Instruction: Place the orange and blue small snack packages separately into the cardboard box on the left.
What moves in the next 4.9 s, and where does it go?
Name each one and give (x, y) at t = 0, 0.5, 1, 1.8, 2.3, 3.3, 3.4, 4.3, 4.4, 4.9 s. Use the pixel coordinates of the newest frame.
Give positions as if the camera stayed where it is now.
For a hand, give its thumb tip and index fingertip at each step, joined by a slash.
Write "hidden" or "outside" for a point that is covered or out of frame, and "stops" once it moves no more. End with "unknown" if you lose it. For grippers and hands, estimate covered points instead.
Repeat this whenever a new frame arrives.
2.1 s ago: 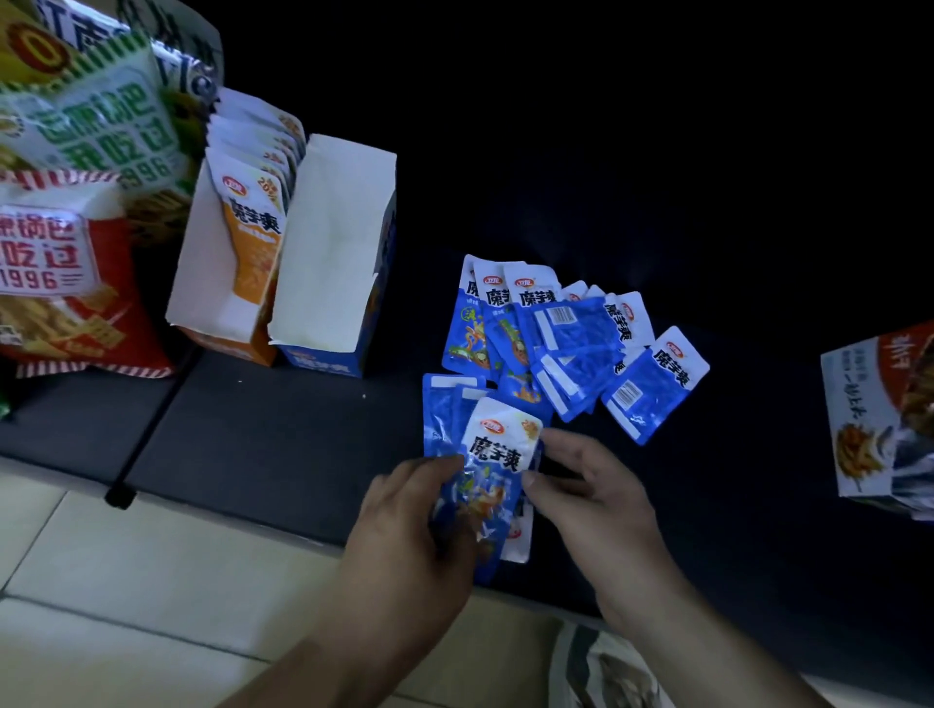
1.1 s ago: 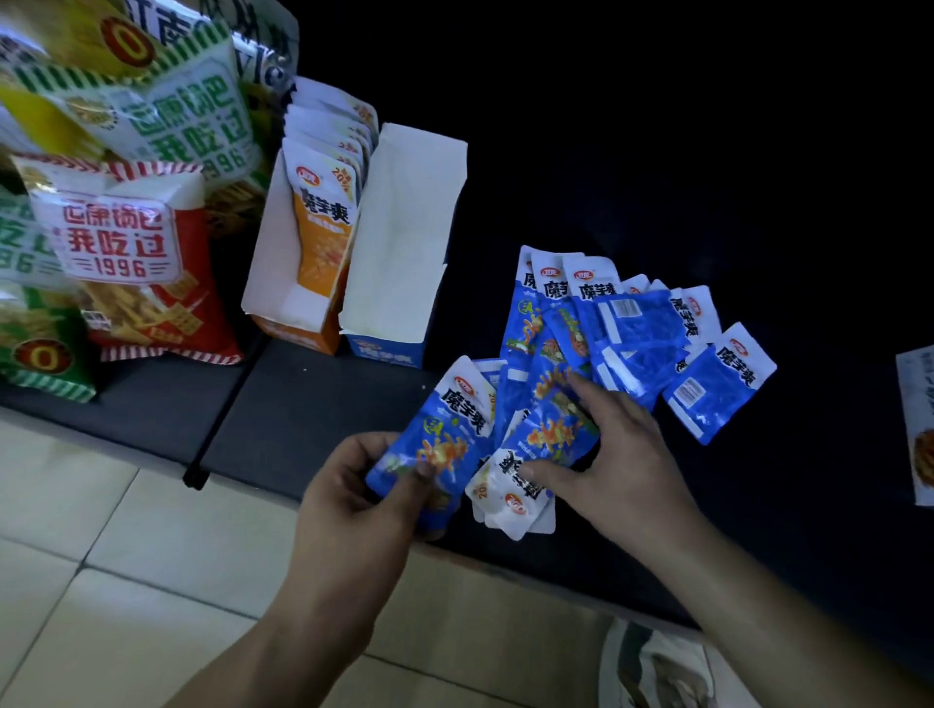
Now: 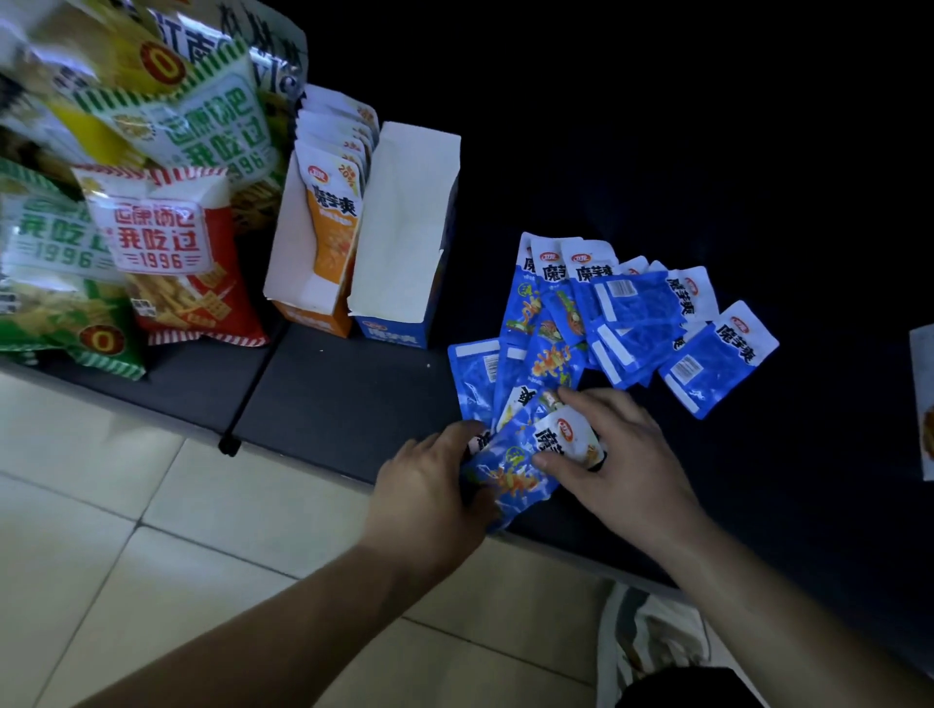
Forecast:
first bunch of blue snack packets: (528, 460) (559, 418) (621, 424) (520, 427) (516, 423) (524, 401) (525, 407) (510, 399) (503, 394) (516, 403)
left hand: (488, 490)/(484, 428) (527, 354)/(544, 335) (529, 414)/(518, 371) (436, 371)/(461, 338) (420, 383)/(436, 353) (472, 396)/(475, 343) (471, 405)/(479, 380) (489, 417)/(475, 323) (484, 410)/(466, 319) (424, 393)/(449, 371)
right hand: (536, 458)/(556, 389) (571, 436)/(588, 349) (622, 432)/(641, 369) (544, 425)/(527, 378) (549, 434)/(534, 366) (518, 440)/(551, 354) (518, 441)/(549, 356) (542, 412)/(559, 327) (533, 420)/(560, 325) (541, 431)/(562, 345)

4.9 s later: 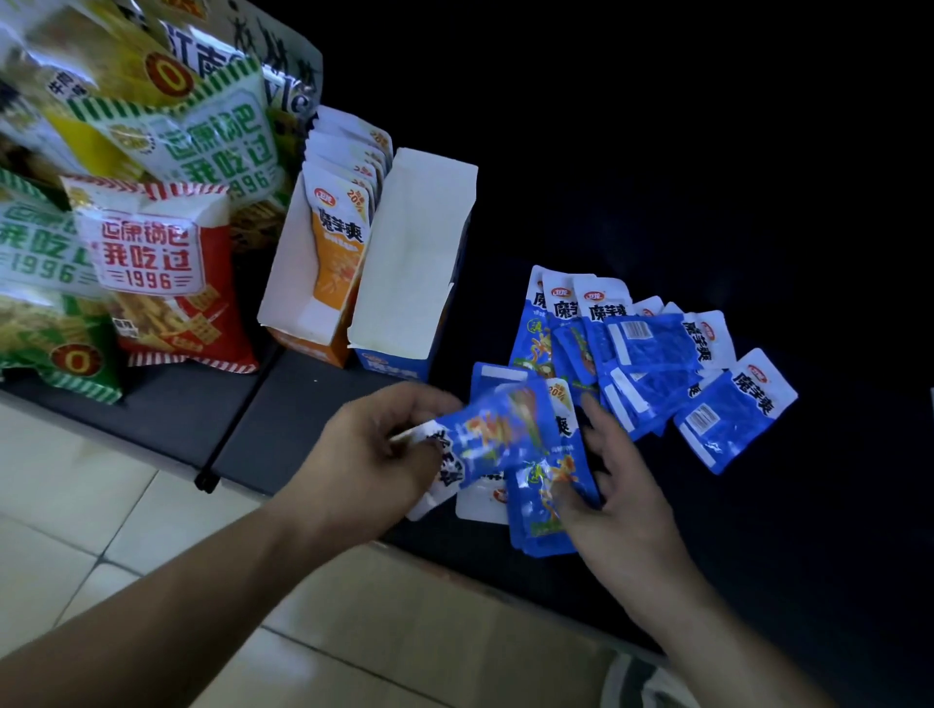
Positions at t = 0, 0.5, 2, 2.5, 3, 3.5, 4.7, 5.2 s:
first bunch of blue snack packets: (525, 453) (544, 463) (395, 264) (419, 205) (440, 232) (453, 225) stops
blue snack packet with barcode: (496, 382) (496, 382) (496, 382) (496, 382) (496, 382) (496, 382) (493, 449) (516, 389)
second bunch of blue snack packets: (733, 410) (733, 410) (733, 410) (733, 410) (733, 410) (733, 410) (689, 421) (703, 469)
left hand: (426, 438)/(455, 415) (502, 401)/(519, 363) (367, 293)/(344, 180) (385, 293)/(359, 211) (394, 319)/(381, 267) (445, 379)/(445, 351) (497, 484)/(474, 380) (500, 447)/(517, 411)
right hand: (551, 484)/(578, 393) (543, 484)/(566, 392) (407, 223)/(341, 118) (424, 176)/(382, 118) (452, 206)/(423, 159) (521, 276)/(514, 245) (640, 429)/(667, 394) (688, 458)/(718, 419)

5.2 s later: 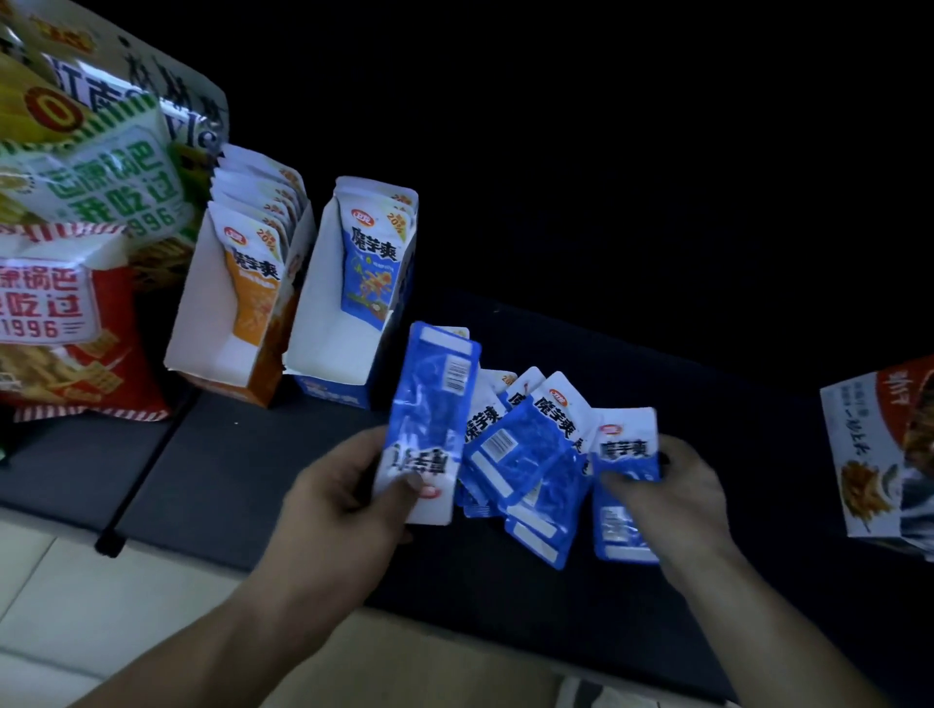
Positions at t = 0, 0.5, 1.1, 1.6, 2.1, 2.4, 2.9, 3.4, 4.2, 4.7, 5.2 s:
blue snack packet with barcode: (429, 423) (432, 483) (437, 429) (421, 474) (443, 487) (402, 488) (429, 492) (478, 503) (463, 482) hidden hidden
second bunch of blue snack packets: (626, 482) (504, 451) (517, 455) (446, 446) (436, 494) (400, 489) (430, 493) (492, 506) (488, 489) (432, 457) (454, 457)
left hand: (423, 480)/(437, 443) (400, 487)/(409, 436) (412, 477)/(428, 407) (425, 422)/(417, 418) (426, 502)/(430, 426) (387, 493)/(391, 426) (410, 505)/(407, 425) (456, 519)/(447, 438) (439, 489)/(441, 441) (432, 473)/(421, 402) (453, 569)/(416, 430)
right hand: (611, 472)/(636, 432) (496, 500)/(506, 422) (521, 481)/(522, 441) (479, 452)/(477, 428) (442, 500)/(458, 417) (549, 411)/(572, 398) (543, 488)/(563, 412) (589, 503)/(593, 434) (504, 519)/(548, 393) unknown

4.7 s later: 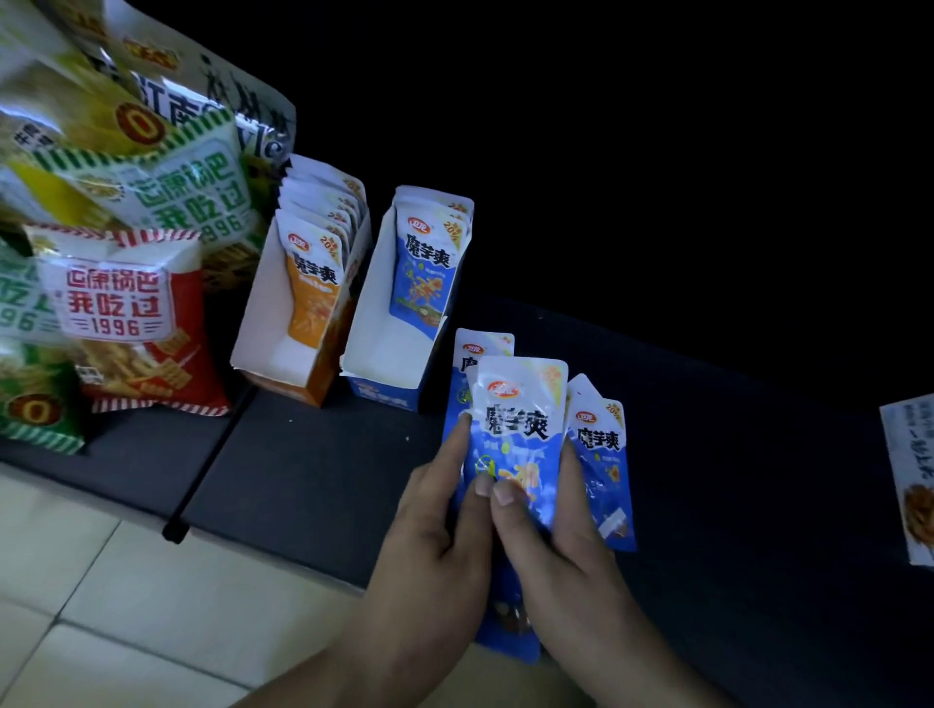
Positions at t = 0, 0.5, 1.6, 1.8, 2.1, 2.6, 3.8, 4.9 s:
second bunch of blue snack packets: (515, 467) (521, 464) (493, 413) (464, 394) (435, 397) (412, 391) (391, 238) (414, 286)
left hand: (490, 480)/(480, 409) (508, 575)/(470, 435) (507, 478)/(491, 374) (466, 473)/(442, 356) (415, 461)/(415, 335) (378, 388)/(348, 344) (378, 337)/(333, 240) (442, 389)/(456, 360)

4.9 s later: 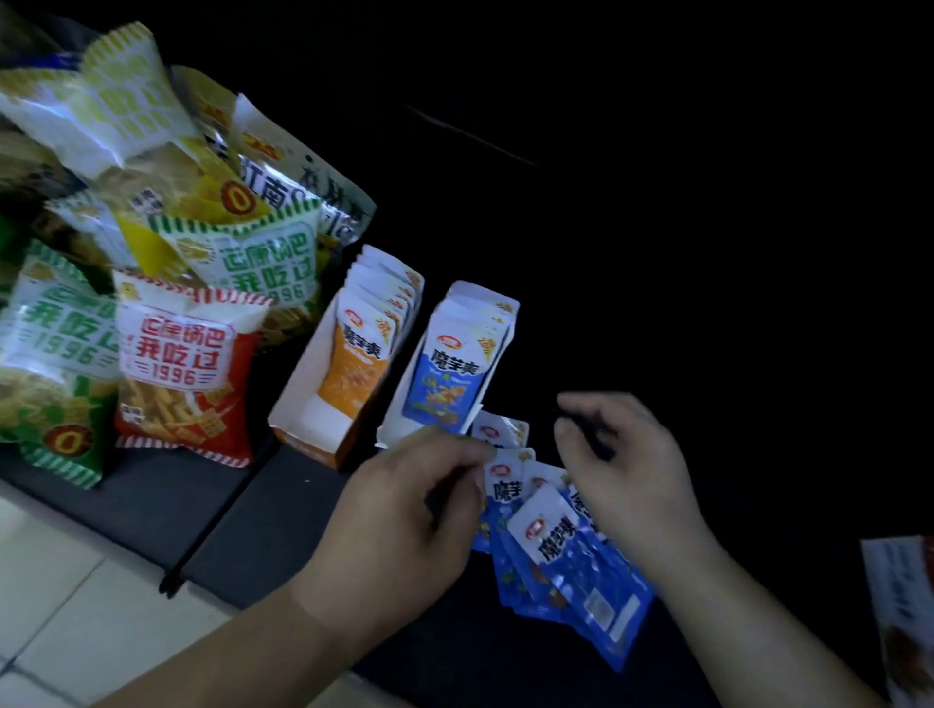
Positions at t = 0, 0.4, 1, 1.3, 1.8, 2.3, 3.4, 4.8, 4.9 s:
third bunch of blue snack packets: (558, 547) (558, 540) (537, 558) (546, 590) (626, 627) (599, 631) (577, 589) (547, 551) (551, 533)
left hand: (479, 484)/(496, 458) (522, 597)/(549, 517) (501, 581)/(513, 530) (525, 583)/(515, 512) (514, 650)/(533, 595) (578, 676)/(585, 614) (508, 611)/(532, 584) (508, 555)/(512, 500) (522, 552)/(524, 490)
right hand: (563, 435)/(563, 407) (552, 587)/(602, 502) (606, 561)/(590, 534) (551, 587)/(545, 528) (627, 634)/(635, 572) (595, 673)/(618, 596) (590, 582)/(633, 525) (552, 568)/(569, 501) (549, 560)/(566, 496)

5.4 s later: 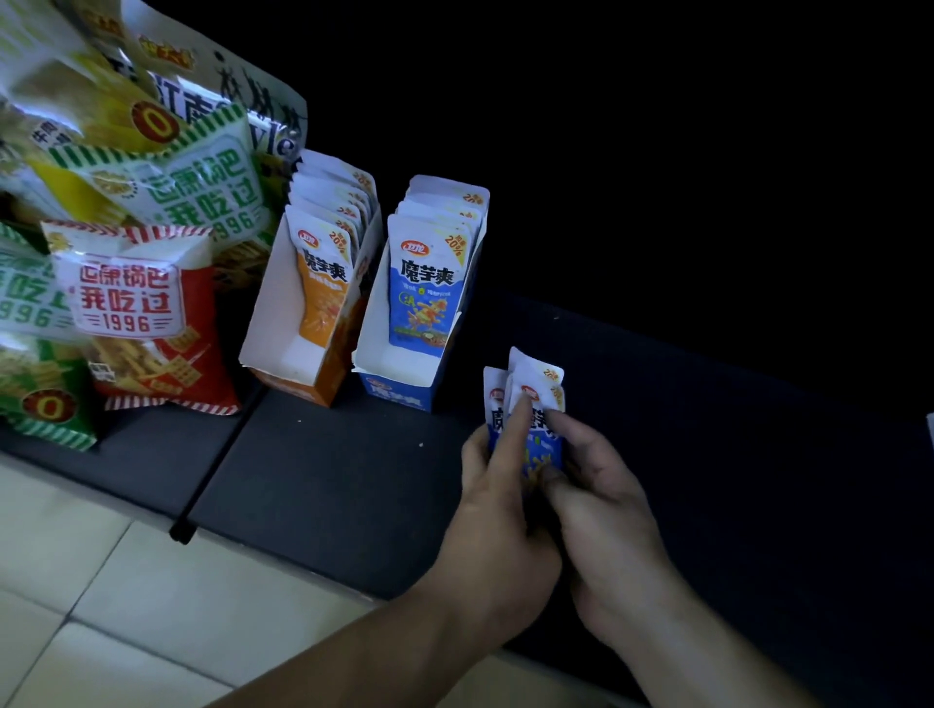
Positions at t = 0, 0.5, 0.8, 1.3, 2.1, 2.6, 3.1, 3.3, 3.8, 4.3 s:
third bunch of blue snack packets: (528, 426) (487, 408) (442, 368) (366, 206) (368, 232) (369, 290) stops
orange cardboard box of orange snack packets: (312, 285) (312, 285) (312, 285) (312, 285) (312, 285) (312, 285) (312, 285) (312, 285) (314, 277) (332, 261)
left hand: (532, 511)/(534, 390) (482, 502)/(462, 362) (439, 412)/(429, 300) (387, 307)/(373, 209) (382, 360)/(369, 304) (387, 364)/(364, 305) (385, 355)/(354, 298) (385, 365)/(361, 305) (341, 388)/(332, 334) (345, 378)/(343, 323)
right hand: (540, 469)/(538, 411) (502, 449)/(504, 347) (472, 396)/(463, 294) (430, 267)/(391, 157) (411, 273)/(394, 173) (419, 303)/(438, 187) (437, 257)/(448, 213) (435, 267)/(440, 205) (359, 352)/(452, 236) (409, 377)/(438, 266)

